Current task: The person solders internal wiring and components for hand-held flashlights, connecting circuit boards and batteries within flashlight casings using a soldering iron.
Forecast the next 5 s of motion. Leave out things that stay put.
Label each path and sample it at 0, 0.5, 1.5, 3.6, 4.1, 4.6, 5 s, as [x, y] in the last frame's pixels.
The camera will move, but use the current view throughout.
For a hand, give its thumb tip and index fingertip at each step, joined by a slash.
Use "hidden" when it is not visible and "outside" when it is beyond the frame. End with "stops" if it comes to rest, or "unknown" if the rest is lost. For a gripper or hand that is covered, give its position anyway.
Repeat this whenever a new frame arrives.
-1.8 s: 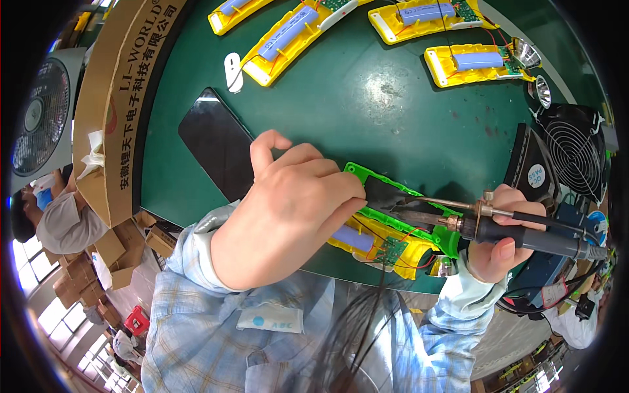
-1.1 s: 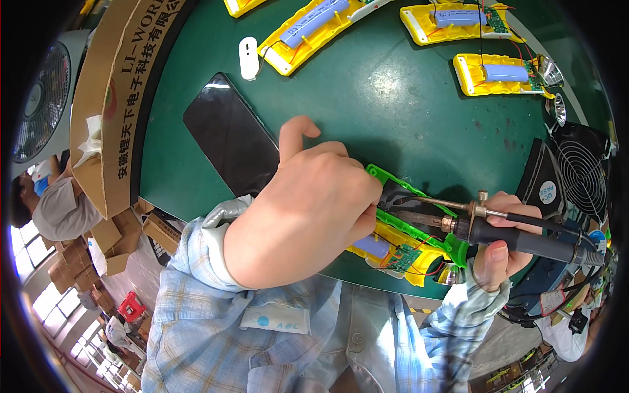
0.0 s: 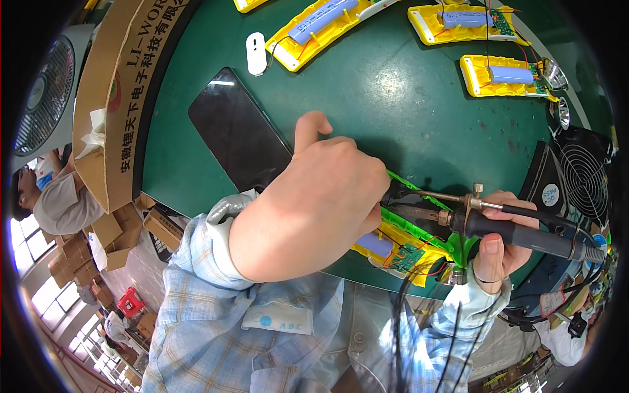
right hand: [477, 248]/[496, 209] [488, 252]/[504, 212] [490, 255]/[503, 214] [479, 249]/[496, 211] [475, 254]/[495, 215] [480, 257]/[501, 216] [491, 262]/[501, 217]

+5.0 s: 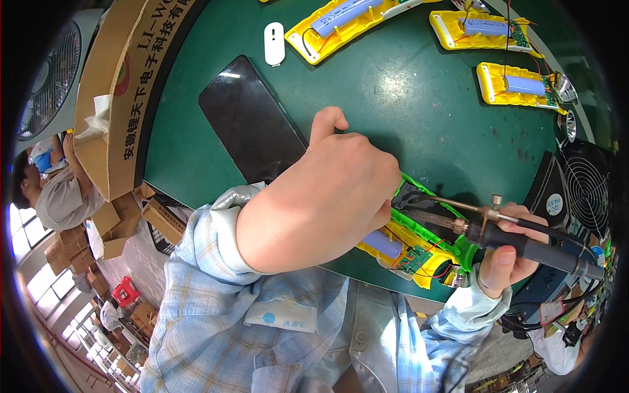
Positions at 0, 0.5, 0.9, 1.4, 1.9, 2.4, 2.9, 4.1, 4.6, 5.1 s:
soldering iron with solder feeder: [490, 234] [491, 235] [499, 239] [548, 240] [566, 227] [557, 221] [553, 210] [489, 180] [497, 195] [497, 195]
green flashlight casing with solar panel: [431, 216] [432, 217] [431, 219] [449, 237] [464, 231] [417, 256] hidden [571, 52] stops
yellow flashlight casing with battery and circuit board: [406, 253] [406, 253] [406, 253] [406, 253] [406, 253] [408, 258] hidden [557, 30] stops
left hand: [370, 200]/[358, 209] [370, 199]/[357, 209] [369, 200]/[358, 209] [430, 183]/[434, 166] [415, 208]/[424, 201] [376, 258]/[403, 254] unknown
right hand: [499, 267]/[509, 224] [506, 263]/[509, 224] [513, 265]/[514, 225] [549, 242]/[555, 216] [562, 204]/[563, 193] [548, 193]/[547, 184] [531, 187]/[529, 181] [509, 156]/[477, 185] [481, 274]/[483, 265] [457, 303]/[459, 297]

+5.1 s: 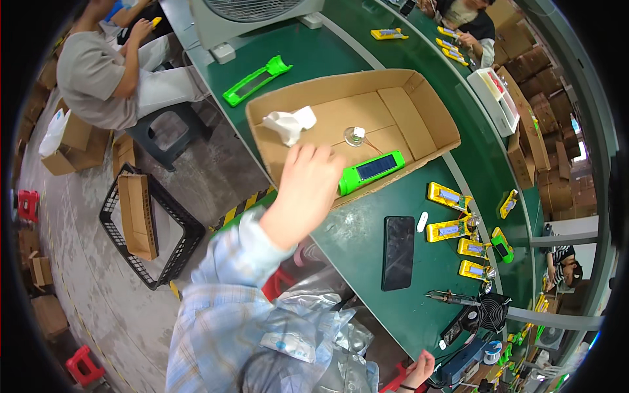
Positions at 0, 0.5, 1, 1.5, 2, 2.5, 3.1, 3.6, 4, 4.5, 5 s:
soldering iron with solder feeder: [460, 299] [460, 299] [460, 299] [458, 301] [485, 340] [493, 329] [485, 320] [493, 326] [497, 310] [490, 308] [484, 303]
green flashlight casing with solar panel: [371, 171] [387, 131] [466, 321] [450, 292] [445, 295] [450, 302] stops
yellow flashlight casing with battery and circuit board: [475, 271] [475, 271] [475, 271] [475, 271] [475, 271] [475, 271] [475, 271] [457, 282] [440, 286] [429, 290] [429, 290]
left hand: [346, 185]/[341, 172] [371, 152]/[370, 138] [456, 303]/[455, 299] [436, 282]/[430, 273] [427, 285]/[430, 278] [440, 289]/[441, 284] [443, 300]/[449, 285] [443, 281]/[453, 269] [432, 286]/[450, 267] [450, 282]/[450, 278] [445, 290]/[450, 287]
right hand: [423, 354]/[423, 352] [418, 362]/[416, 359] [442, 342]/[437, 337] [461, 290]/[447, 294] [482, 338]/[477, 332] [489, 338]/[486, 331] [480, 331]/[477, 321] [487, 338]/[486, 327] [491, 322]/[490, 311] [485, 322]/[483, 311] [484, 326]/[481, 315]

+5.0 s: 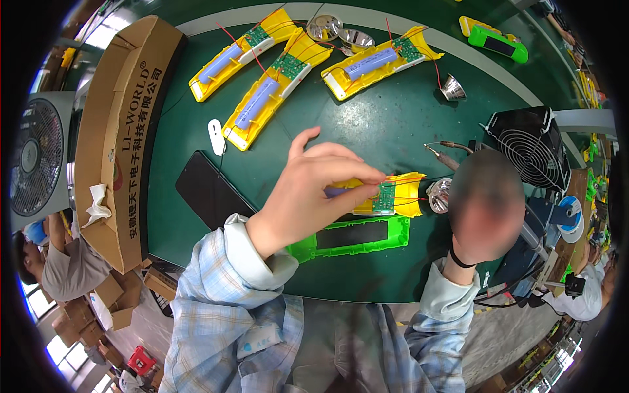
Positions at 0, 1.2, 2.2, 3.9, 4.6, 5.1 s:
soldering iron with solder feeder: [482, 181] [464, 187] [480, 190] [470, 200] [446, 211] [435, 207]
left hand: [366, 194]/[373, 183] [302, 154]/[296, 146] [343, 209]/[355, 200] [356, 208]/[363, 202] [361, 206]/[363, 200] [359, 201]/[364, 201]
right hand: [521, 217]/[505, 188] [526, 221]/[509, 189] [522, 217]/[503, 178] [520, 227]/[503, 197] [493, 230]/[484, 223] [490, 228]/[482, 220]

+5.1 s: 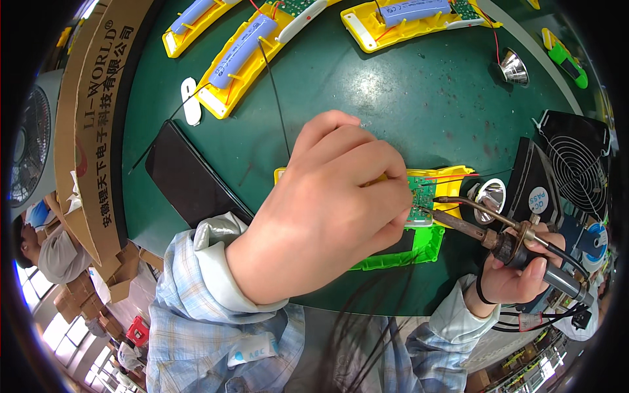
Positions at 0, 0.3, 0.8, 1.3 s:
right hand: [541, 264]/[527, 246] [540, 261]/[527, 242] [544, 258]/[530, 233] [543, 259]/[529, 241]

